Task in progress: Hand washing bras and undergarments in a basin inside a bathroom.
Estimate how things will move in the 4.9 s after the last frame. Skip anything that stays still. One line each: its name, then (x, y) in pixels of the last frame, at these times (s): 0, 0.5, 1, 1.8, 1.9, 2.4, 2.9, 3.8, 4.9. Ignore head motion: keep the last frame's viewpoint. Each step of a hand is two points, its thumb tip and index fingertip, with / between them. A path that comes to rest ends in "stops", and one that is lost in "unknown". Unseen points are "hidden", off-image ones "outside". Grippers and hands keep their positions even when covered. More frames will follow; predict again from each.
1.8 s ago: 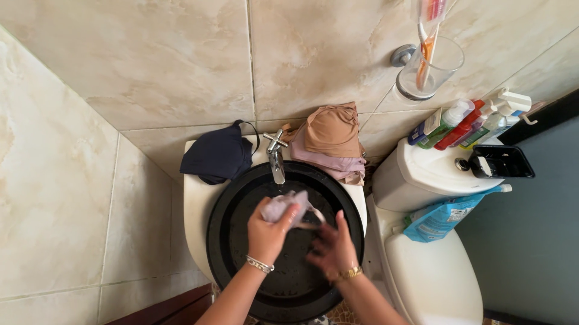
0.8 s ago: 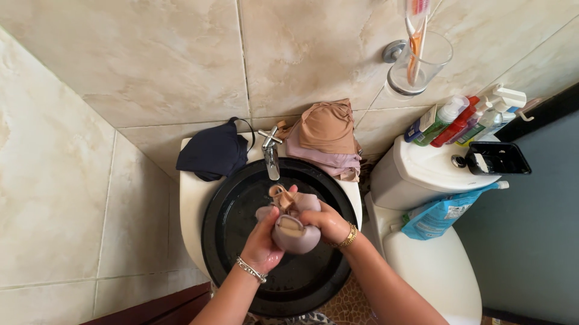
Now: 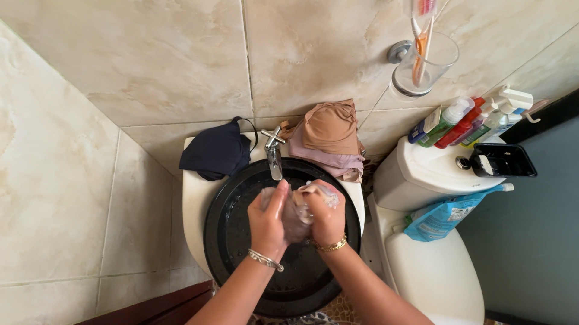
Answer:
mauve bra with beige straps: (298, 212) (293, 183) (301, 204) (280, 209) (280, 209) (288, 203) (297, 210) (290, 196) (286, 206)
left hand: (285, 188)/(285, 205) (268, 164)/(266, 178) (307, 235)/(310, 205) (264, 221)/(263, 214) (263, 218)/(249, 209) (276, 221)/(259, 204) (297, 229)/(285, 217) (264, 179)/(269, 189) (276, 202)/(261, 190)
right hand: (308, 195)/(302, 195) (314, 160)/(306, 158) (314, 190)/(299, 190) (292, 205)/(296, 193) (296, 203)/(299, 191) (304, 210)/(308, 199) (333, 203)/(289, 208) (290, 197)/(292, 190) (298, 203)/(300, 195)

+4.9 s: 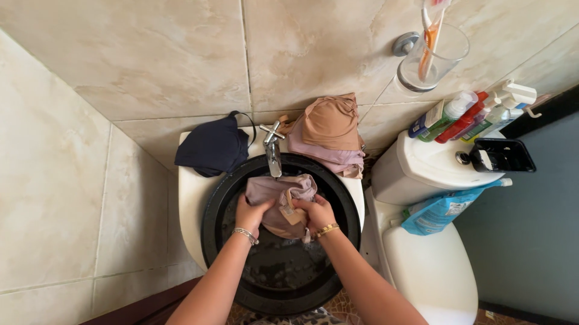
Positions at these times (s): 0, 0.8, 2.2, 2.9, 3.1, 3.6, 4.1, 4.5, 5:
mauve bra with beige straps: (283, 204) (294, 213) (285, 210) (268, 195) (270, 190) (288, 207) (296, 216) (288, 221) (289, 188)
left hand: (273, 200)/(257, 188) (289, 201)/(287, 198) (255, 196)/(260, 197) (258, 201)/(254, 196) (268, 190)/(249, 193) (264, 194)/(271, 190) (285, 213)/(279, 208) (280, 189)/(287, 195) (250, 174)/(269, 183)
right hand: (295, 201)/(297, 193) (335, 210)/(296, 228) (312, 204)/(312, 205) (280, 212)/(278, 192) (271, 214)/(277, 187) (341, 201)/(301, 221) (315, 191)/(294, 192) (282, 228)/(286, 223) (326, 171)/(305, 178)

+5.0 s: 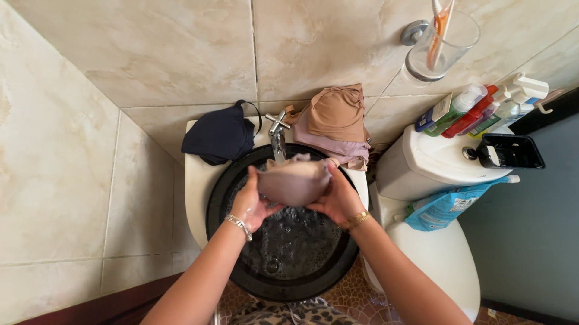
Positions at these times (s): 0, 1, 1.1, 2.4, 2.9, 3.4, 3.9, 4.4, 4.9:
mauve bra with beige straps: (294, 181) (276, 181) (279, 188) (272, 193) (282, 198) (295, 210) (296, 200) (277, 193) (282, 182)
left hand: (256, 166)/(275, 176) (266, 208)/(254, 189) (264, 207)/(250, 189) (268, 205)/(252, 199) (285, 196)/(276, 193) (272, 194)/(282, 206) (282, 187)/(289, 186) (254, 200)/(246, 192) (256, 203)/(245, 195)
right hand: (332, 165)/(310, 172) (277, 193)/(289, 186) (281, 192)/(283, 191) (272, 203)/(281, 187) (329, 201)/(286, 222) (313, 189)/(306, 187) (303, 186)/(302, 185) (282, 219)/(276, 193) (283, 190)/(292, 183)

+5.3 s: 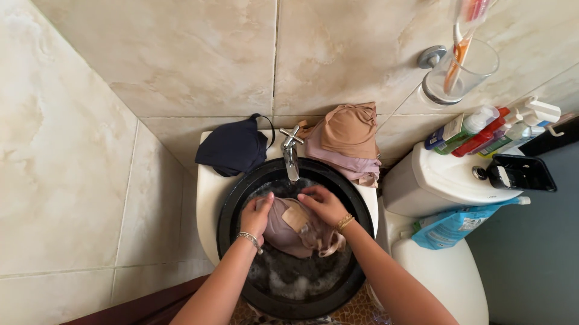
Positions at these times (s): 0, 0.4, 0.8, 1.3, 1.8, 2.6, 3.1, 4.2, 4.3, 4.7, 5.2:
mauve bra with beige straps: (296, 227) (294, 224) (283, 213) (288, 213) (304, 219) (298, 219) (324, 239) (301, 204) (303, 208) (289, 212) (293, 205)
left hand: (272, 195)/(271, 199) (271, 200)/(269, 196) (259, 193)/(265, 195) (281, 197)/(278, 198) (289, 212)/(291, 208) (277, 197)/(294, 190) (334, 262)/(333, 257) (261, 209)/(270, 196) (266, 214)/(276, 210) (266, 228)/(274, 226) (275, 224)/(255, 193)
right hand: (302, 198)/(301, 195) (322, 202)/(314, 196) (281, 232)/(279, 202) (284, 232)/(291, 193) (349, 210)/(325, 216) (326, 215)/(311, 198) (345, 200)/(299, 207) (329, 226)/(334, 229) (336, 212)/(345, 219) (283, 243)/(280, 196) (297, 197)/(298, 190)

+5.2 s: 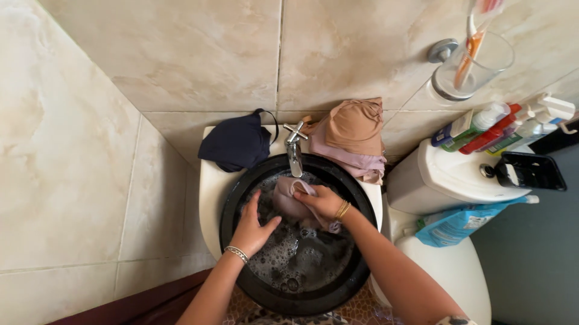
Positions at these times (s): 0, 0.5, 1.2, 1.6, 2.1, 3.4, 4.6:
mauve bra with beige straps: (295, 201) (296, 222) (301, 220) (301, 219) (323, 238) (304, 200) (303, 207)
left hand: (277, 220)/(257, 189) (276, 210)/(268, 208) (269, 205)/(264, 200) (288, 194)/(298, 187) (352, 281)/(337, 255) (294, 179)/(300, 179) (267, 199)/(286, 212)
right hand: (300, 193)/(300, 186) (303, 207)/(305, 191) (295, 201)/(298, 187) (303, 211)/(296, 191) (357, 197)/(307, 206) (353, 214)/(312, 221) (336, 199)/(333, 200)

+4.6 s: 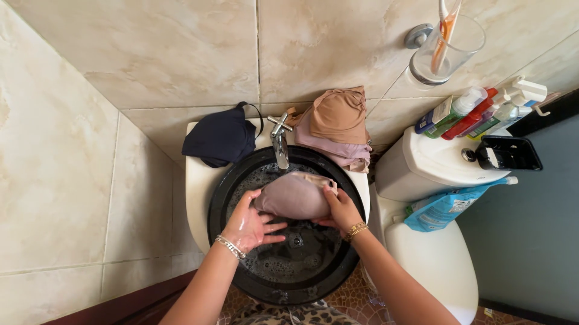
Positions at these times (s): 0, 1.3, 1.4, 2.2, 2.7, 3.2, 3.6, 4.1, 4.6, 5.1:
mauve bra with beige straps: (294, 197) (289, 207) (283, 205) (284, 212) (301, 222) (287, 201) (294, 188) (284, 200) (286, 203) (288, 198)
left hand: (258, 190)/(278, 202) (259, 205)/(255, 198) (256, 206)/(256, 199) (276, 192)/(270, 184) (339, 265)/(329, 244) (279, 186)/(294, 190) (266, 185)/(269, 184) (254, 200)/(239, 193) (271, 203)/(262, 188) (279, 203)/(272, 195)
right hand: (327, 187)/(324, 189) (298, 200)/(301, 174) (286, 213)/(291, 179) (282, 213)/(279, 184) (335, 200)/(290, 201) (279, 215)/(278, 201) (308, 204)/(308, 180) (270, 238)/(263, 193) (289, 195)/(281, 192) (288, 219)/(310, 179)

